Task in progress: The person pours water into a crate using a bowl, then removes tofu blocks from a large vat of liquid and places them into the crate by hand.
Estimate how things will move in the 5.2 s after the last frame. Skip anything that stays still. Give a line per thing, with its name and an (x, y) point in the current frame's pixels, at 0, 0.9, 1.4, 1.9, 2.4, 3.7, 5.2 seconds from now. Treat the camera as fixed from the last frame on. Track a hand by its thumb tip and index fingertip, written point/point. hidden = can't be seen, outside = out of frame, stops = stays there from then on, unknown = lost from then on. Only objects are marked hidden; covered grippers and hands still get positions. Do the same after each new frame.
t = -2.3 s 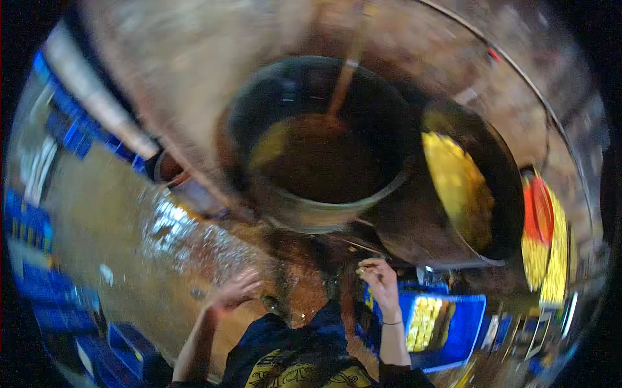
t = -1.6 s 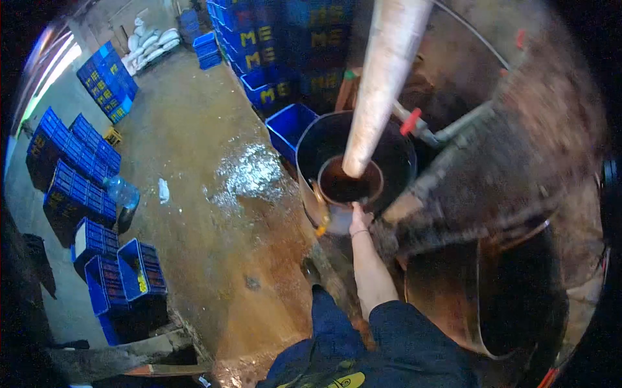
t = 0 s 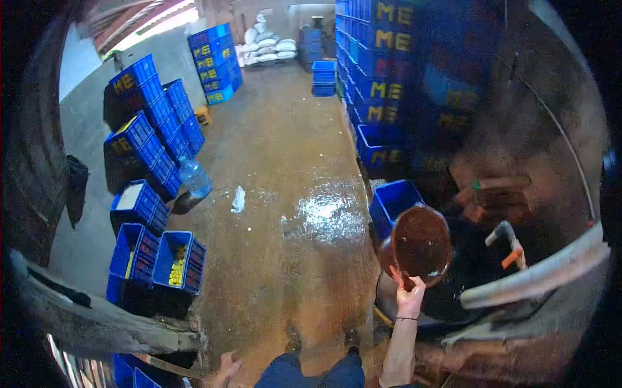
left hand: (243, 359)/(238, 351) outside unknown

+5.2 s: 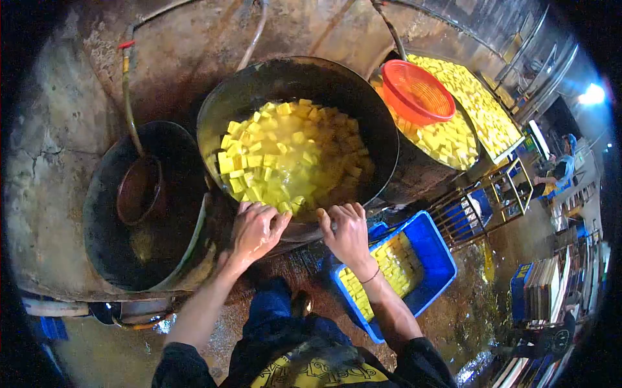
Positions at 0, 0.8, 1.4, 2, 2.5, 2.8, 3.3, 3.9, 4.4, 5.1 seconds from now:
stack of yellow tofu blocks: hidden hidden hidden (280, 179) (308, 157) (316, 175) (294, 138) (297, 126) (277, 115) (297, 117)
left hand: (288, 215)/(276, 218) (283, 201)/(286, 199) (261, 195)/(268, 193) (279, 186)/(285, 178) (310, 162)/(309, 155) (317, 181)/(315, 173) (297, 131)/(302, 135) (288, 115)/(299, 114) (265, 112)/(274, 106) (286, 116)/(296, 112)
right hand: (324, 215)/(333, 221) (300, 186)/(305, 182) (358, 155)/(350, 145) (407, 140)/(406, 129) (337, 184)/(335, 177) (325, 130)/(329, 129) (319, 120)/(316, 122) (306, 128)/(309, 123) (309, 134)/(314, 132) (304, 111)/(307, 112)

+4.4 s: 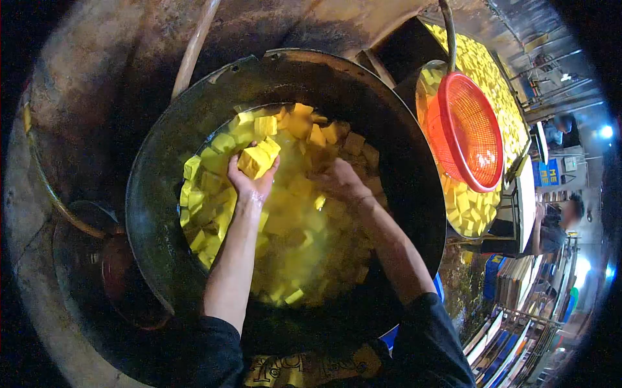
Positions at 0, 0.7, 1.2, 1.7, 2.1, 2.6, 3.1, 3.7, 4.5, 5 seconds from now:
stack of yellow tofu blocks: (259, 158) (296, 179) (398, 238) (381, 325) (342, 313) hidden hidden hidden hidden hidden
stack of yellow tofu blocks: hidden hidden hidden hidden hidden hidden (286, 208) (283, 188) (292, 177) (247, 157)
left hand: (238, 153)/(253, 142) (274, 161)/(290, 155) (402, 205)/(413, 198) (483, 290)/(475, 260) (422, 251)/(417, 221) (304, 295)/(299, 293) (286, 211)/(288, 194) (291, 188)/(292, 181) (275, 168)/(289, 162) (226, 151)/(242, 141)
right hand: (310, 185)/(316, 172) (311, 190)/(314, 180) (399, 254)/(418, 200) (389, 324)/(381, 319) (341, 306)/(347, 303) (344, 276)/(341, 265) (338, 230)/(333, 225) (340, 172)/(328, 169) (308, 198)/(312, 171) (284, 209)/(285, 198)

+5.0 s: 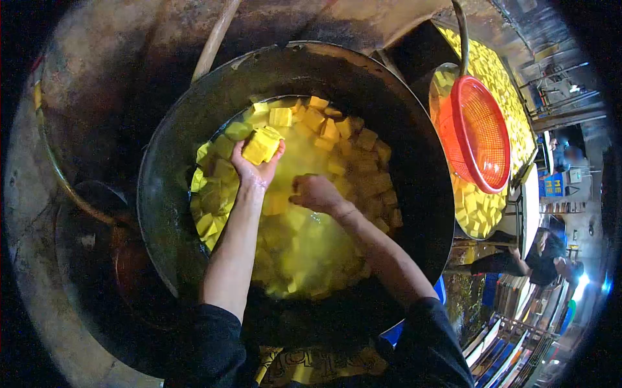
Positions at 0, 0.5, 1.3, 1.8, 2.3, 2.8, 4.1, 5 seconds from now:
stack of yellow tofu blocks: (262, 145) (274, 153) (455, 258) (390, 338) (378, 332) (359, 320) hidden hidden
stack of yellow tofu blocks: hidden hidden hidden hidden hidden hidden (289, 200) (280, 166)
left hand: (242, 138)/(258, 129) (257, 146)/(273, 139) (453, 208)/(465, 214) (446, 329)/(452, 324) (348, 324)/(353, 321) (347, 326)/(346, 324) (281, 208)/(293, 188) (277, 151)/(283, 151)
right hand: (296, 199)/(298, 189) (306, 192)/(307, 178) (459, 285)/(461, 225) (397, 337)/(389, 329) (382, 331)/(376, 328) (359, 319)/(358, 317) (315, 210)/(314, 203) (320, 165)/(312, 153)

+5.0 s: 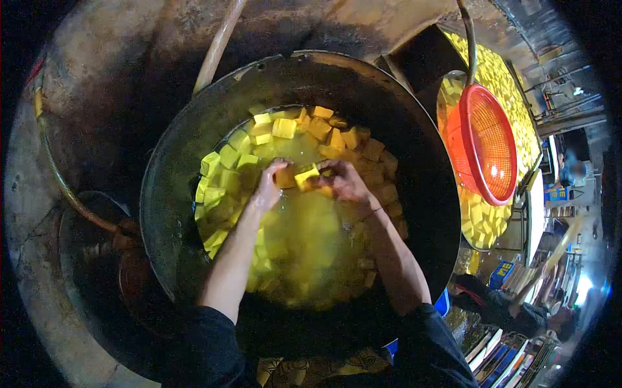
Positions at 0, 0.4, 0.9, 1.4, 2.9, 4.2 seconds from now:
stack of yellow tofu blocks: (285, 178) (295, 171) (290, 179) (275, 180) (367, 308) hidden
left hand: (282, 163)/(289, 162) (282, 163)/(294, 161) (270, 171)/(284, 165) (260, 170)/(275, 164) (452, 303)/(475, 279) (304, 261)/(315, 250)
right hand: (326, 178)/(318, 165) (296, 165)/(299, 152) (270, 143)/(273, 131) (291, 146)/(289, 139) (366, 304)/(370, 308) (337, 260)/(336, 251)

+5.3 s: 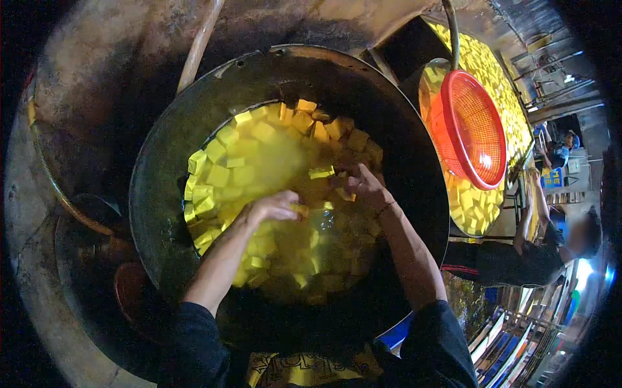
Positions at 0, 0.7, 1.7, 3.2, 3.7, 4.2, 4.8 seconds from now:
stack of yellow tofu blocks: (298, 210) (308, 179) (282, 165) (378, 327) (359, 330) hidden hidden
left hand: (288, 215)/(291, 203) (291, 164)/(303, 161) (263, 157)/(277, 150) (401, 306)/(390, 297) (438, 284)/(438, 263) (286, 274)/(287, 270) (312, 211)/(314, 204)
right hand: (345, 178)/(340, 168) (311, 179)/(312, 164) (320, 172)/(318, 149) (376, 316)/(378, 321) (361, 316)/(376, 313) (325, 269)/(321, 259) (333, 165)/(325, 156)

